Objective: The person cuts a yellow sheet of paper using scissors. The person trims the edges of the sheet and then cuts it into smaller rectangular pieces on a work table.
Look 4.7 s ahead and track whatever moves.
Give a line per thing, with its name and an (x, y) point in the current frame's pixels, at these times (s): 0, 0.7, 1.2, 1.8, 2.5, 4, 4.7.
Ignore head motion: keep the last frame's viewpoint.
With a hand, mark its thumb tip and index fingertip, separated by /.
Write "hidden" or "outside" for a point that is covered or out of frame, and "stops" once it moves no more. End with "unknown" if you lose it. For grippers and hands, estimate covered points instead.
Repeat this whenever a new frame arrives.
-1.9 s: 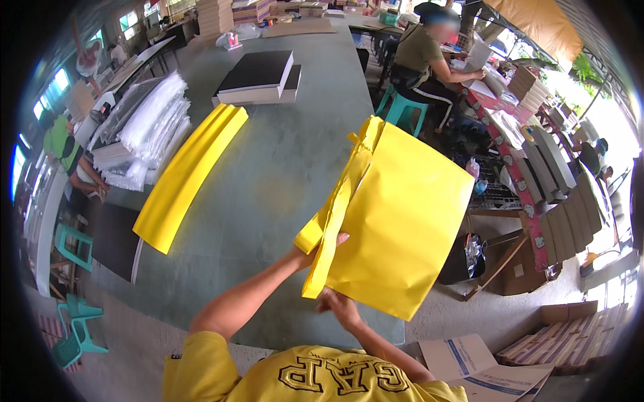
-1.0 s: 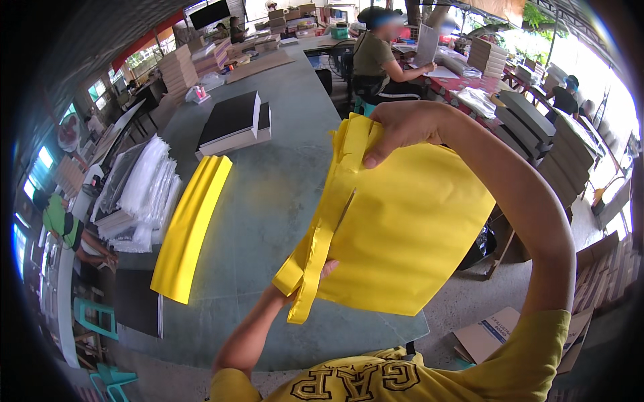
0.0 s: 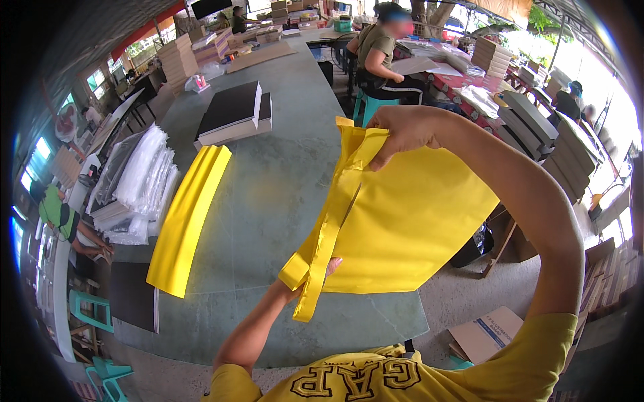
folded yellow sheet: (408, 219) (411, 223) (417, 224) (413, 222) (408, 221) (394, 223) (362, 235)
gray-handled scissors: (345, 218) (354, 218) (356, 216) (364, 203) (362, 201) (350, 196) (261, 258)
long yellow trimmed strip: (315, 259) (322, 260) (325, 260) (328, 255) (324, 252) (315, 253) (247, 288)
left hand: (341, 263)/(333, 252) (338, 262)/(336, 256) (347, 260)/(340, 253) (347, 258)/(341, 250) (344, 257)/(337, 254) (340, 259)/(331, 250) (266, 271)/(281, 271)
right hand: (373, 175)/(366, 158) (381, 182)/(372, 168) (380, 181)/(370, 166) (381, 184)/(373, 169) (374, 187)/(369, 168) (358, 185)/(355, 169) (332, 197)/(330, 187)

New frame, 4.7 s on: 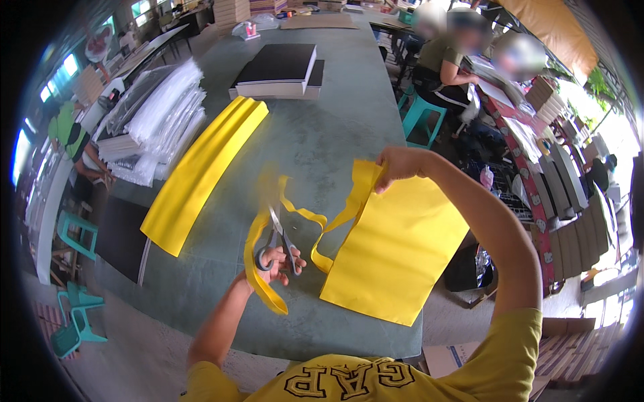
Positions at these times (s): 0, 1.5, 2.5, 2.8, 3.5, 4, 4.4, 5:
folded yellow sheet: (394, 246) (380, 275) (374, 279) (374, 275) (371, 275) stops
gray-handled scissors: (279, 237) (336, 259) (334, 255) (332, 250) (325, 251) (329, 249) stops
long yellow trimmed strip: (254, 266) (294, 269) (293, 265) (291, 262) (282, 261) (285, 260) (284, 262) (280, 263)
curled yellow trimmed strip: (347, 206) (372, 212) (376, 209) (382, 199) (369, 209) stops
left hand: (280, 254)/(296, 256) (325, 283)/(315, 275) (319, 278)/(315, 270) (315, 273)/(312, 264) (307, 268)/(307, 263) (310, 266)/(309, 261) stops
right hand: (377, 197)/(376, 184) (403, 207)/(402, 204) (404, 208)/(401, 205) (404, 204)/(401, 200) (401, 204)/(400, 201) (403, 207)/(401, 203) stops

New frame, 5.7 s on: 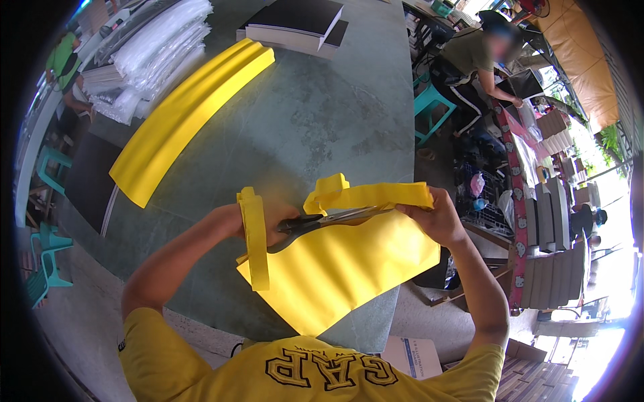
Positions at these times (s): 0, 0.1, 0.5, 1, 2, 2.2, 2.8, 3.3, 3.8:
folded yellow sheet: (340, 264) (340, 264) (338, 265) (339, 263) (360, 275) stops
gray-handled scissors: (316, 221) (317, 221) (322, 221) (297, 184) (235, 251) (205, 260) stops
long yellow trimmed strip: (255, 236) (258, 236) (264, 235) (251, 222) (235, 150) (235, 150) (391, 249) (360, 392) (151, 378)
curled yellow trimmed strip: (362, 195) (364, 195) (365, 193) (347, 194) (337, 185) (314, 171) (384, 261) (358, 385) (162, 370)
left hand: (287, 238)/(291, 229) (289, 239)/(292, 231) (292, 236)/(297, 229) (280, 215)/(277, 205) (213, 268)/(209, 247) (198, 240)/(192, 213) (373, 267)/(359, 266) (352, 359)/(366, 334) (137, 361)/(146, 355)
right hand: (398, 208)/(395, 197) (396, 206)/(394, 194) (394, 209)/(390, 197) (388, 206)/(384, 197) (342, 187)/(341, 177) (328, 179)/(326, 169) (407, 229)/(366, 222) (370, 344)/(364, 345) (164, 361)/(157, 350)

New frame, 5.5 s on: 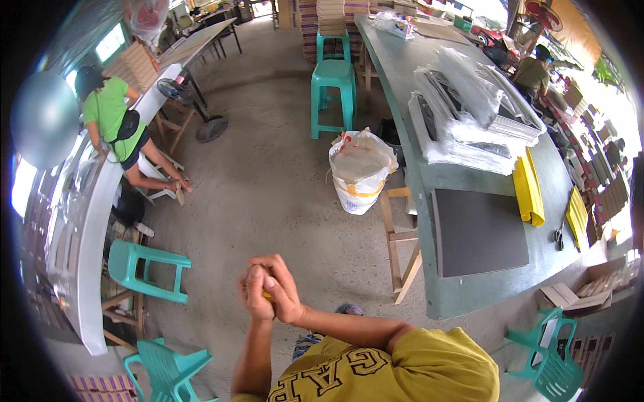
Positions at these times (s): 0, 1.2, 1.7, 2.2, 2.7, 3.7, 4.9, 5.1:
black waste bin: (390, 141) (390, 141) (369, 118) (345, 97) (281, 135) (370, 305) (495, 294) (537, 280)
left hand: (251, 275)/(265, 282) (362, 127)/(363, 133) (379, 144)/(378, 144) (334, 121)/(339, 119) (275, 137)/(283, 133) (345, 305)/(347, 304) (484, 301)/(482, 302) (534, 298)/(533, 296)
right hand: (265, 282)/(252, 262) (384, 105)/(399, 92) (381, 108)/(396, 97) (382, 106)/(390, 99) (263, 366)/(271, 357) outside (561, 350)/(560, 349) (572, 300)/(572, 298)

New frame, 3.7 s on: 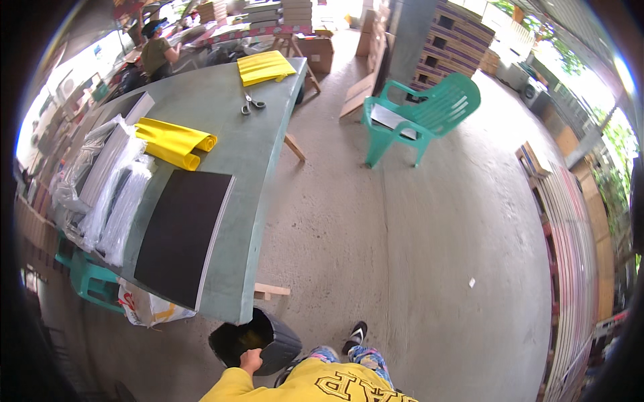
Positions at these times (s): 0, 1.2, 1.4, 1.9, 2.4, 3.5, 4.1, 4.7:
folded yellow sheet: (265, 67) (265, 67) (265, 67) (261, 74) (262, 69) (260, 84) (243, 96) (245, 94)
gray-handled scissors: (250, 102) (250, 102) (250, 102) (250, 102) (250, 102) (250, 102) (251, 115) (250, 118)
small yellow scrap: hidden (280, 93) (280, 93) (310, 115) hidden hidden hidden hidden
black waste bin: (255, 342) (307, 187) (301, 145) stops
left hand: (257, 359)/(258, 355) (312, 194)/(312, 197) (325, 137)/(323, 138) (307, 113)/(304, 110) (316, 153)/(313, 156) (257, 92)/(242, 95) (253, 128)/(246, 130) (266, 129)/(253, 132)
right hand: outside (407, 103)/(406, 104) (356, 85)/(354, 84) (277, 87)/(269, 81) (278, 88)/(264, 86) (240, 79)/(231, 73) (233, 86)/(224, 81) (245, 71)/(249, 70)

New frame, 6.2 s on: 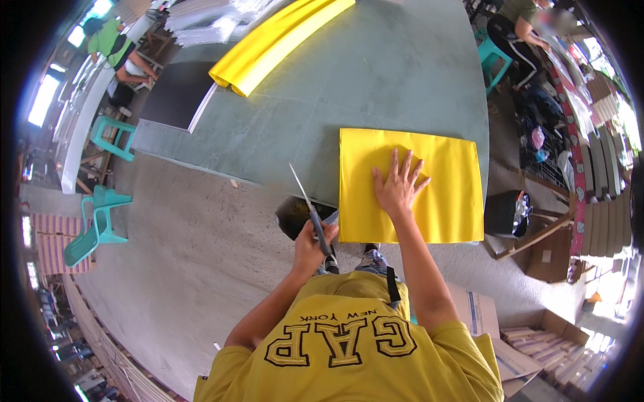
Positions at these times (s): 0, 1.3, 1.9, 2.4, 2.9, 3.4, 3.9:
folded yellow sheet: (411, 187) (404, 188) (400, 188) (397, 190) (396, 192) (396, 192) (393, 196)
gray-handled scissors: (313, 214) (308, 276) (327, 267) (326, 269) stops
left hand: (336, 229)/(325, 230) (315, 292)/(307, 285) (332, 288)/(322, 284) (332, 290)/(324, 288) stops
right hand: (377, 170)/(397, 152) (335, 231)/(337, 228) (333, 237)/(334, 230) (332, 240)/(333, 233) (332, 241)/(333, 236) (332, 242)/(332, 236) (335, 240)/(337, 234)

